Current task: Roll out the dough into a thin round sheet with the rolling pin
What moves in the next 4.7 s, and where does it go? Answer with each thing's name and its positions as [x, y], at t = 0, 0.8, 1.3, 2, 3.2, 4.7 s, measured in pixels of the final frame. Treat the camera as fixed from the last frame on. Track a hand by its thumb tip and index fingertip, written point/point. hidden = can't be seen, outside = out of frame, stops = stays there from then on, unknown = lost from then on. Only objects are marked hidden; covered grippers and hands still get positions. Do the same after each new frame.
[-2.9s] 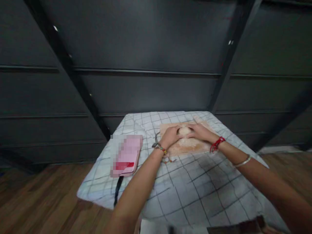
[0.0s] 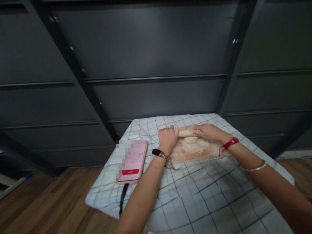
wooden rolling pin: [187, 133] [188, 135] [192, 134] [191, 120] [186, 130] [188, 138]
left hand: [176, 127]/[172, 130] [175, 132]/[173, 136] [179, 133]/[178, 135] [178, 114]/[173, 120] [175, 128]/[173, 132] unknown
right hand: [193, 131]/[195, 132] [197, 132]/[198, 132] [202, 132]/[203, 132] [205, 116]/[205, 117] [193, 125]/[196, 130] [198, 133]/[198, 135]

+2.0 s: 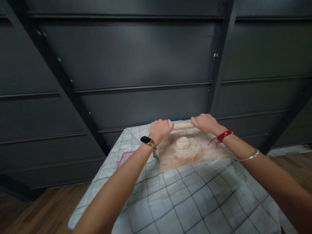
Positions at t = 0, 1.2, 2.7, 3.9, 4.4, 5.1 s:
wooden rolling pin: [182, 125] [179, 136] [180, 143] [180, 139] stops
left hand: [169, 121]/[165, 127] [168, 134]/[166, 138] unknown
right hand: [195, 121]/[195, 122] [185, 130]/[188, 135] [189, 138]/[191, 140] [186, 133]/[190, 137] [184, 133]/[188, 136] [188, 135]/[189, 136]

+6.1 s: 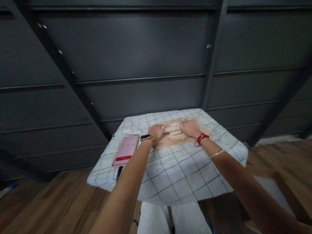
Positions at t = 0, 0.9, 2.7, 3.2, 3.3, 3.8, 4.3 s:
wooden rolling pin: [173, 129] [174, 133] [176, 125] [177, 127] [177, 128] [177, 130] [178, 136]
left hand: [163, 127]/[162, 130] [164, 129]/[164, 127] [168, 125]/[167, 125] unknown
right hand: [182, 125]/[183, 127] [182, 133]/[183, 131] [183, 121]/[184, 122] [184, 124]/[186, 125] [184, 124]/[186, 125] unknown

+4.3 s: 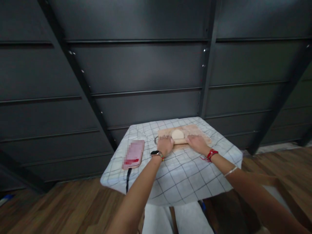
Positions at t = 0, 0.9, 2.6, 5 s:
wooden rolling pin: [180, 141] [179, 134] [179, 138] [179, 132]
left hand: [172, 140]/[170, 139] [171, 129]/[170, 128] unknown
right hand: [187, 140]/[189, 141] [182, 129]/[185, 132] [184, 135]/[187, 137] [182, 126]/[182, 129]

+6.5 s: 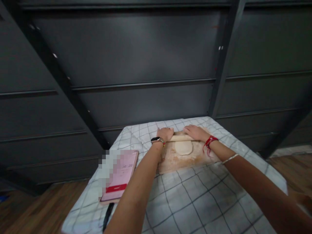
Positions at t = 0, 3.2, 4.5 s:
wooden rolling pin: [181, 138] [185, 138] [185, 143]
left hand: [171, 131]/[171, 133] [174, 131]/[171, 134] [175, 139]/[172, 142]
right hand: [184, 132]/[184, 133] [186, 127]/[187, 131] [190, 143]/[188, 143]

